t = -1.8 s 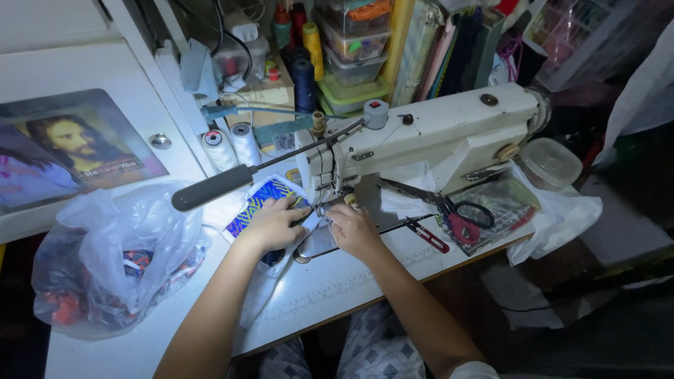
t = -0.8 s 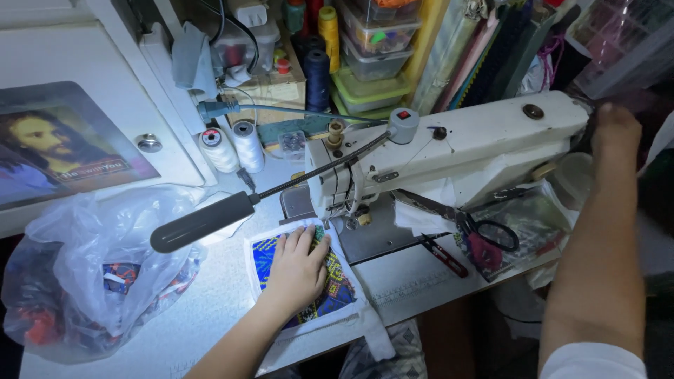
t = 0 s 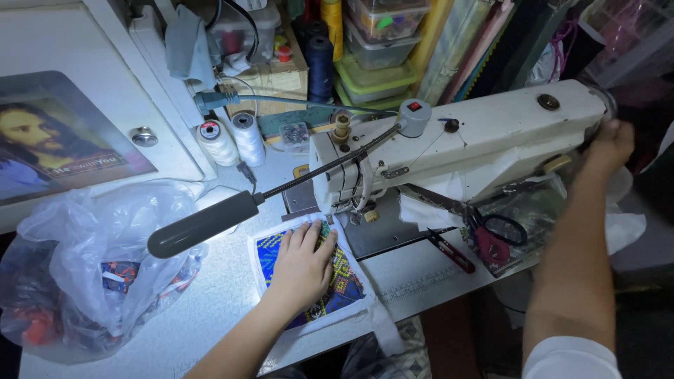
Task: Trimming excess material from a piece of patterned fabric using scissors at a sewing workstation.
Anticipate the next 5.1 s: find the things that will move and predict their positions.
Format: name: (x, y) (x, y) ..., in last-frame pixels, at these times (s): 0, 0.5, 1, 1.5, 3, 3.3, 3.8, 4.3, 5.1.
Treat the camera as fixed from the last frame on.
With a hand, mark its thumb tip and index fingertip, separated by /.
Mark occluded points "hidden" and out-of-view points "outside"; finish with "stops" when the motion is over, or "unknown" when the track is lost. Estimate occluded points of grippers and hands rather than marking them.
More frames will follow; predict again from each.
patterned fabric square with white binding: (311, 274) (311, 276) (310, 278) (309, 278) (300, 276) stops
left hand: (330, 260)/(333, 231) (332, 262)/(335, 232) (330, 262)/(333, 233) (328, 267)/(331, 240) (324, 296)/(340, 292) (333, 311)/(343, 286) (327, 312)/(340, 303) (343, 319)/(352, 297) (331, 317)/(334, 309)
right hand: (617, 119)/(607, 131) (619, 107)/(613, 112) (618, 99)/(618, 110) (617, 136)/(616, 129) (354, 324)/(358, 294) (360, 319)/(361, 290) (356, 319)/(356, 287) (369, 337)/(369, 308) (385, 327)/(383, 316)

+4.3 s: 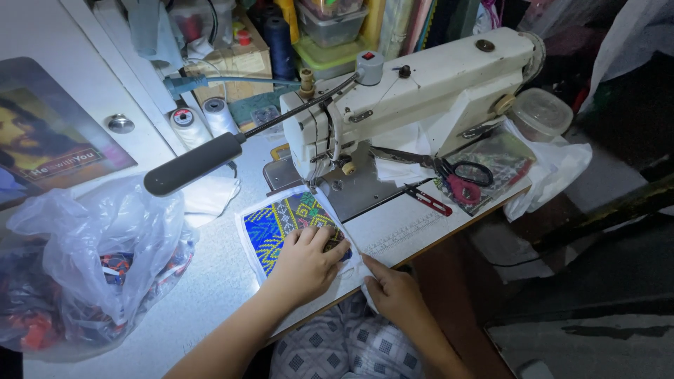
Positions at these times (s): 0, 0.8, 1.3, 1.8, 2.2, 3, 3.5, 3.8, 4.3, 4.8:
large pink and black scissors: (436, 164) (436, 164) (438, 164) (441, 166) (448, 185) (420, 310) (414, 302) (410, 301) (410, 303) (414, 316)
left hand: (341, 263)/(346, 241) (330, 262)/(332, 255) (326, 255)/(336, 246) (322, 248)/(326, 248) (322, 255)/(329, 254) (323, 261)/(337, 246) (323, 261)/(336, 247) (323, 260)/(335, 247) (327, 251)/(340, 239) (336, 272)/(347, 227)
right hand: (368, 280)/(364, 256) (380, 262)/(378, 255) (456, 191)/(454, 163) (466, 193)/(461, 180) (475, 228)/(480, 218) (445, 351)/(464, 360) (422, 349)/(448, 346) (424, 342)/(443, 343) (412, 353)/(445, 347) (420, 363)/(446, 362)

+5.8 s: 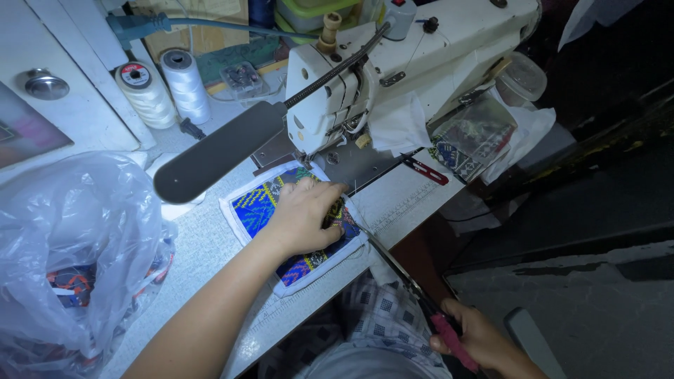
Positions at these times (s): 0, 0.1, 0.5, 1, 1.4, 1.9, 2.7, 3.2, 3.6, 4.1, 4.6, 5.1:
large pink and black scissors: (413, 286) (412, 287) (412, 287) (411, 287) (411, 287) (407, 278) (397, 261) (395, 259) (396, 256) (389, 246) (393, 253) (386, 245)
left hand: (341, 231)/(345, 188) (342, 232)/(344, 188) (344, 233)/(345, 187) (334, 229)/(328, 202) (337, 231)/(336, 190) (336, 229)/(334, 187) stops
right hand: (424, 336)/(450, 331) (423, 335)/(447, 330) (420, 334)/(443, 332) (420, 336)/(449, 333) (418, 341)/(443, 339) (421, 326)/(451, 326) (399, 306)/(430, 302) (396, 305)/(430, 304) (416, 294)/(432, 305) (389, 292)/(423, 290) (395, 302)/(430, 301) (386, 293)/(421, 287)

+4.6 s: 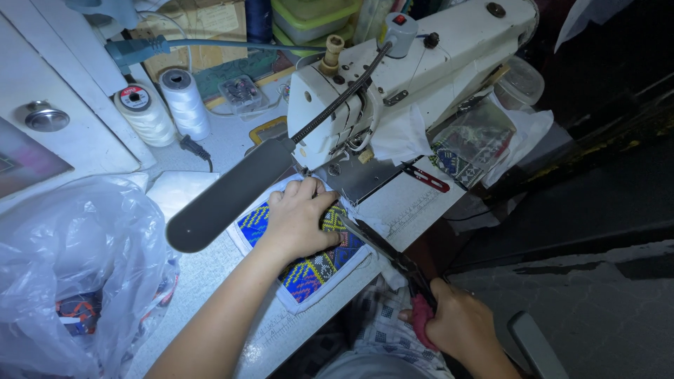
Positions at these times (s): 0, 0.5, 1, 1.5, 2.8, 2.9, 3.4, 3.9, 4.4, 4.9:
large pink and black scissors: (398, 262) (392, 254) (392, 253) (422, 269) (456, 270) (453, 272) (459, 214) (416, 141) (422, 151) (422, 151)
small white fabric scrap: hidden hidden hidden hidden (80, 256) (80, 280) hidden hidden hidden hidden
left hand: (341, 239)/(336, 199) (342, 239)/(335, 196) (342, 239)/(334, 196) (347, 242)/(334, 198) (61, 266)/(66, 256) (28, 270)/(30, 264) (117, 269)/(101, 269) (334, 233)/(332, 212) (338, 231)/(339, 211) (332, 234)/(334, 228)
right hand: (402, 311)/(437, 308) (393, 302)/(428, 295) (400, 296)/(431, 302) (428, 308)/(457, 302) (445, 305)/(446, 276) (443, 304)/(444, 276) (466, 247)/(475, 247) (429, 175)/(427, 156) (378, 213)/(375, 217) (353, 216)/(356, 222)

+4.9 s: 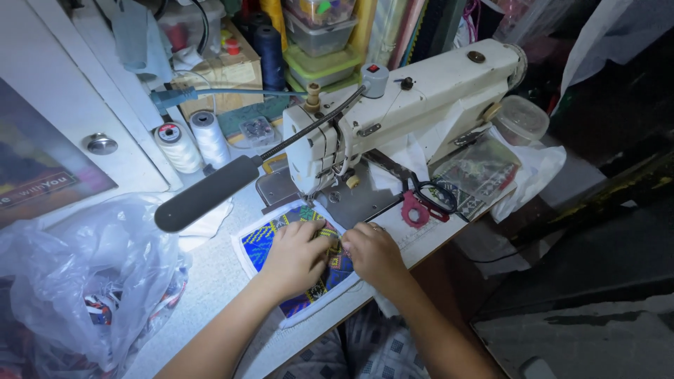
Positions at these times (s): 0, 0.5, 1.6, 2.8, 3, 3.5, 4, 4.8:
large pink and black scissors: (408, 181) (408, 181) (408, 181) (410, 181) (402, 178) (378, 187) stops
red thread snips: (435, 212) (435, 212) (435, 212) hidden hidden (424, 216) (364, 267) (374, 288)
left hand: (324, 256)/(326, 251) (311, 241)/(320, 240) (354, 287)/(359, 270) (354, 271)/(348, 274) (353, 271)/(345, 276) (347, 268)/(343, 273) (349, 271)/(346, 274) (341, 268)/(341, 273)
right hand: (344, 240)/(348, 246) (346, 234)/(336, 217) (370, 275)/(371, 279) (421, 212)/(413, 195) (402, 211)/(402, 199) (434, 227)/(426, 212) (370, 275)/(372, 263) (375, 294)/(381, 289)

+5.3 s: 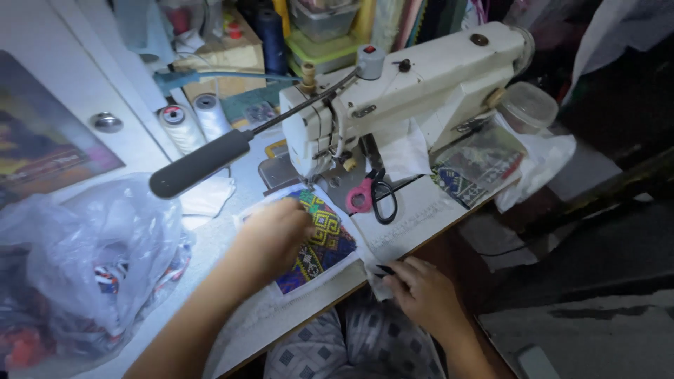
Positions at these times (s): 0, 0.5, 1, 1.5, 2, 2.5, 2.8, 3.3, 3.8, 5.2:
patterned fabric square with white binding: (305, 240) (305, 240) (305, 240) (297, 236) (289, 235) (290, 235) (292, 234) (294, 233) (299, 233) (302, 240)
red thread snips: (388, 272) (408, 277) (408, 284) (387, 262) (362, 236) (349, 236) (359, 241) (376, 296) (414, 316) (439, 208)
left hand: (313, 228)/(305, 236) (107, 245)/(108, 252) (213, 253)/(218, 262) (358, 267)/(359, 248) (312, 205)/(323, 217) (313, 207)/(329, 220) (315, 207)/(329, 220) (339, 232)/(348, 242) (312, 271)/(321, 248) (108, 270)/(116, 259)
right hand: (387, 279)/(386, 264) (406, 281)/(407, 265) (397, 292)/(405, 265) (374, 269)/(386, 258) (351, 242)/(353, 226) (337, 241)/(346, 230) (352, 241)/(357, 235) (381, 295)/(366, 286) (390, 299)/(394, 305) (431, 214)/(437, 186)

